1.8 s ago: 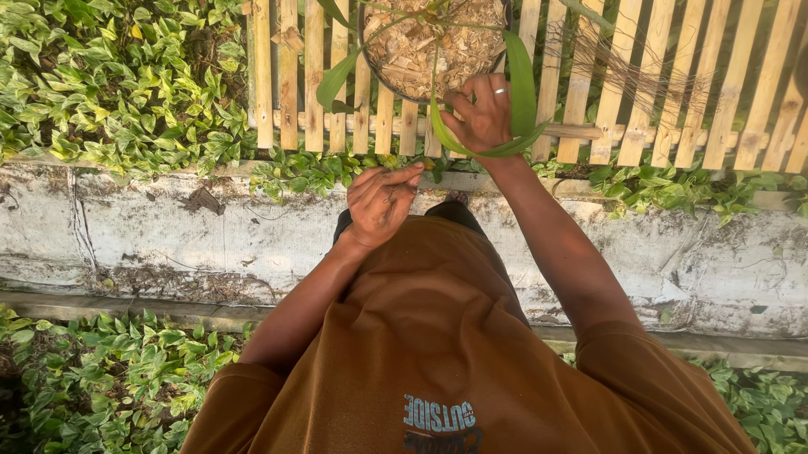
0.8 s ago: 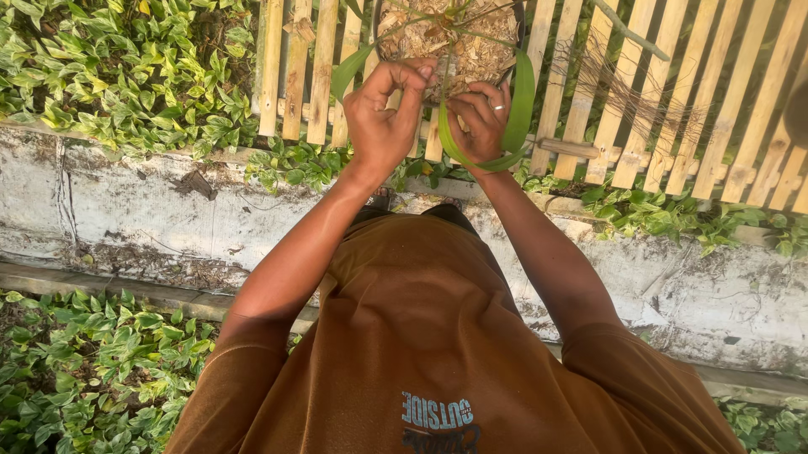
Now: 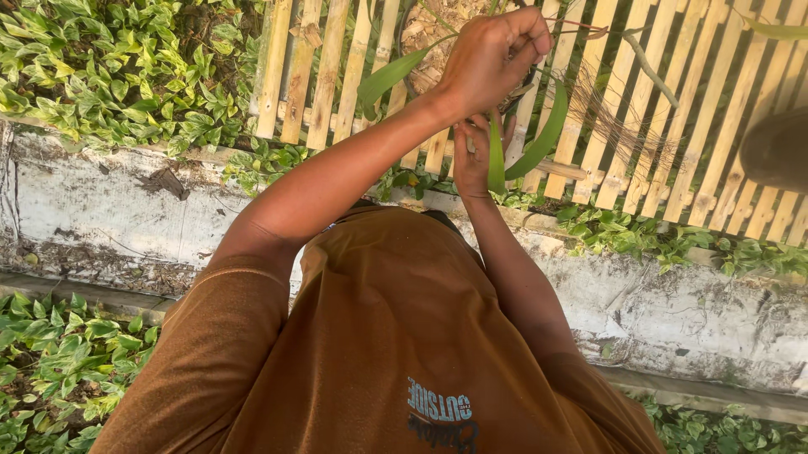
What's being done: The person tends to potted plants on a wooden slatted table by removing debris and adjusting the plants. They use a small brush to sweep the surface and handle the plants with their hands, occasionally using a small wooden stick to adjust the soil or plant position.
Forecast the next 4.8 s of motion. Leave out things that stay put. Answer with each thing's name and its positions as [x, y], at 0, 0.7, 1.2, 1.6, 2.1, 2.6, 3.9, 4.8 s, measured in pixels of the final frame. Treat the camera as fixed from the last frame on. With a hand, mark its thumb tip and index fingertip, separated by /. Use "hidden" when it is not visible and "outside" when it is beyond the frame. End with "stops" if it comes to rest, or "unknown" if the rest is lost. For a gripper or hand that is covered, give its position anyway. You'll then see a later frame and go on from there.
black pot with sparse-leaved orchid: [444, 53] [451, 45] [454, 50] [468, 63] [456, 44] [458, 40] [475, 54] [464, 42]
left hand: [539, 40]/[538, 43] [567, 40]/[562, 43] [561, 24]/[556, 30] unknown
right hand: [457, 125]/[462, 125] [460, 125]/[463, 122] [457, 125]/[460, 123] [453, 122]/[458, 119] [453, 129]/[451, 125] [453, 122]/[459, 118] [503, 102]/[518, 109] [479, 247]/[464, 184]

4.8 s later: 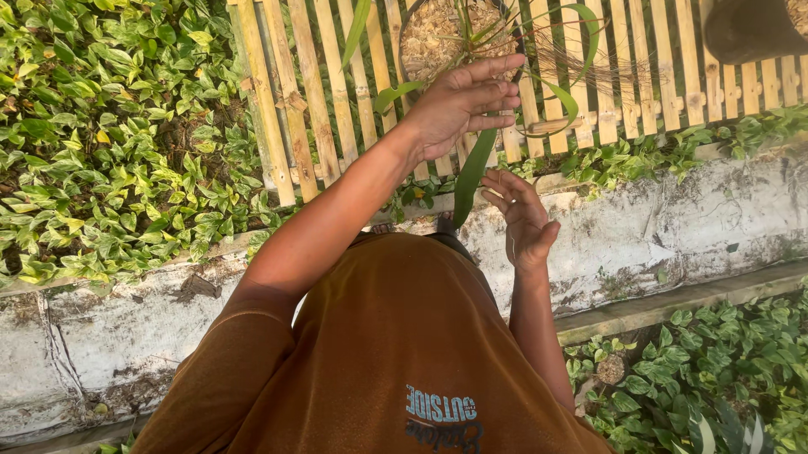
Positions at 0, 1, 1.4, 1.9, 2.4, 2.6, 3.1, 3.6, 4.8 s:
black pot with sparse-leaved orchid: [457, 43] [457, 43] [457, 43] [457, 43] [452, 54] [455, 60] stops
left hand: [507, 86]/[522, 61] [531, 166]/[538, 113] [443, 116]/[454, 93] [383, 50]/[387, 33] [391, 75]/[396, 66] [412, 104]/[411, 97] [430, 122]/[442, 110] [437, 117]/[436, 113] [441, 130]/[436, 125]
right hand: [555, 223]/[506, 174] [521, 190]/[514, 190] [479, 186]/[467, 162] [499, 174]/[496, 157] [502, 187]/[492, 166] [509, 182]/[497, 162] [448, 139]/[435, 133] [437, 127]/[426, 132] [446, 138]/[456, 122]

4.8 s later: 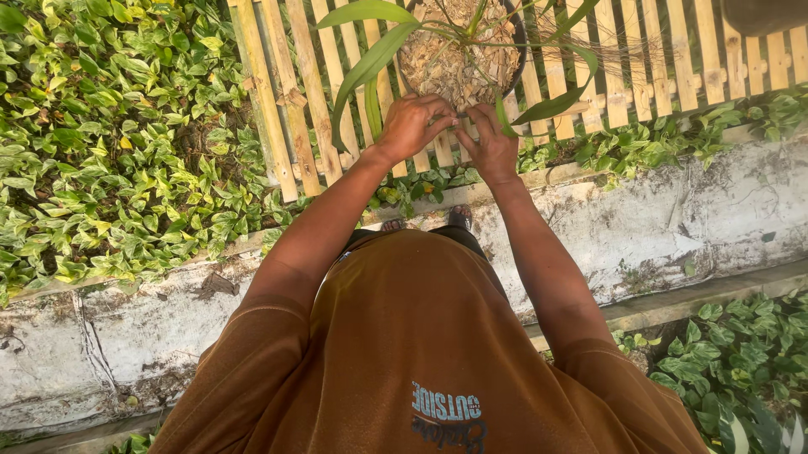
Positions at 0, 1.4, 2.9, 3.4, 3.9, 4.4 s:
left hand: [453, 121]/[448, 116] [461, 94]/[454, 98] [489, 105]/[485, 106] [503, 138]/[517, 126] [573, 119]/[590, 116] [403, 1]/[412, 23]
right hand: [459, 129]/[469, 111] [456, 126]/[462, 120] [473, 100]/[477, 100] [510, 101]/[511, 90] [513, 122]/[519, 94] [515, 164]/[509, 154]

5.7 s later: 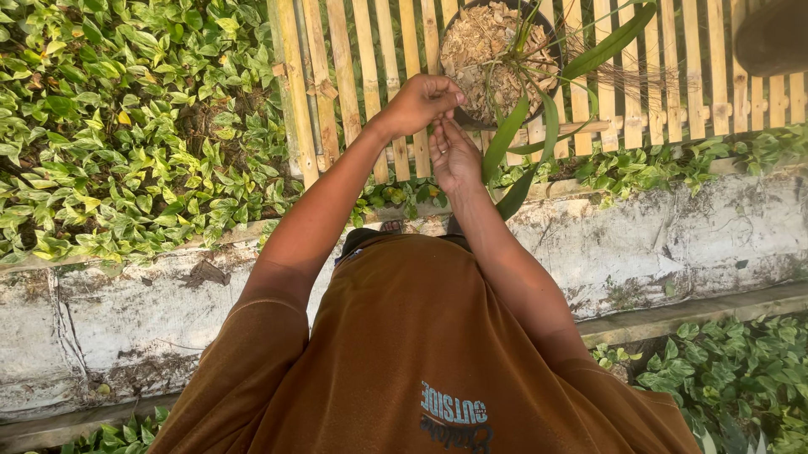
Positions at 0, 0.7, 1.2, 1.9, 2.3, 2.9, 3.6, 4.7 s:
left hand: [458, 98]/[460, 101] [471, 137]/[470, 130] [463, 131]/[467, 124] [471, 134]/[476, 129] [473, 135]/[475, 130] [470, 135]/[471, 131] [482, 122]/[478, 121] [486, 109]/[482, 115]
right hand: [447, 120]/[445, 118] [482, 151]/[482, 148] [476, 140]/[475, 137] [475, 147]/[492, 134] [477, 138]/[484, 132] [467, 138]/[477, 130] [465, 140]/[474, 139] [481, 133]/[479, 132]

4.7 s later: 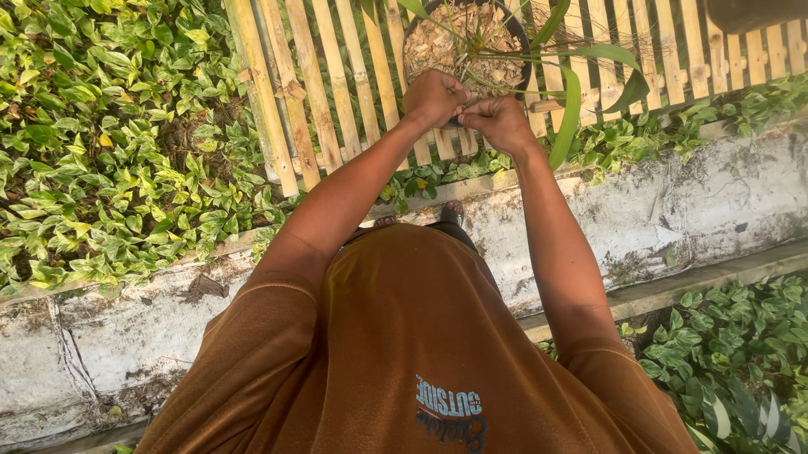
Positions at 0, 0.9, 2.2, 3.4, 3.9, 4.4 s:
black pot with sparse-leaved orchid: [466, 54] [458, 57] [457, 59] outside outside outside
left hand: [467, 94]/[464, 100] [482, 102]/[480, 103] [489, 108]/[486, 78] [405, 245]/[396, 236] [420, 259]/[410, 256] [436, 269]/[425, 264]
right hand: [463, 119]/[462, 118] [474, 114]/[484, 109] [492, 124]/[501, 114] outside outside outside

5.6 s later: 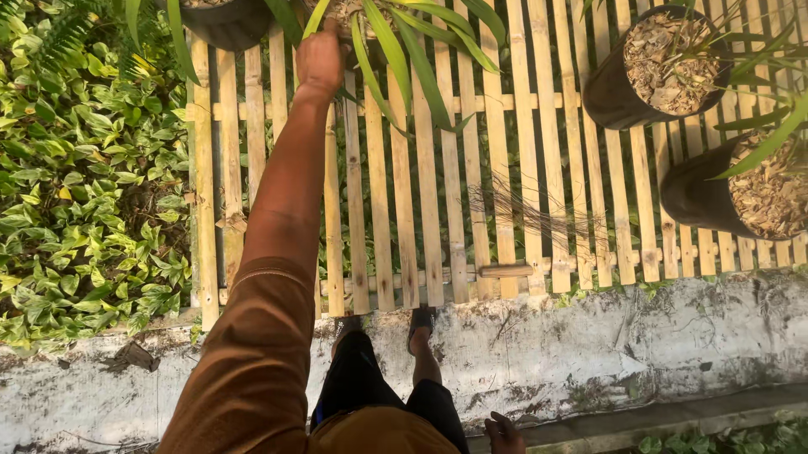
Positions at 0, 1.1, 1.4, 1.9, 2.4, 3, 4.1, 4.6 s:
black pot with bushy long-leaved orchid: [351, 20] [359, 204] [374, 204] [384, 203] [389, 223] [386, 216] [383, 210] [383, 210]
small wooden-handled awl: [506, 270] [506, 270] [506, 270] [531, 254] [477, 306] [419, 277] [415, 269] [412, 264]
left hand: [345, 52]/[337, 36] [380, 264]/[376, 261] [409, 277]/[388, 253] [382, 266]/[376, 262] [406, 253]/[407, 246] [398, 245]/[394, 235] [397, 236]/[397, 230] [396, 235]/[396, 228]
right hand: [481, 408]/[488, 398] [480, 319]/[483, 309] [525, 272]/[524, 252] [530, 263]/[537, 253] [477, 319]/[480, 301] [415, 295]/[424, 269] [412, 284]/[416, 260] [409, 281]/[415, 258]

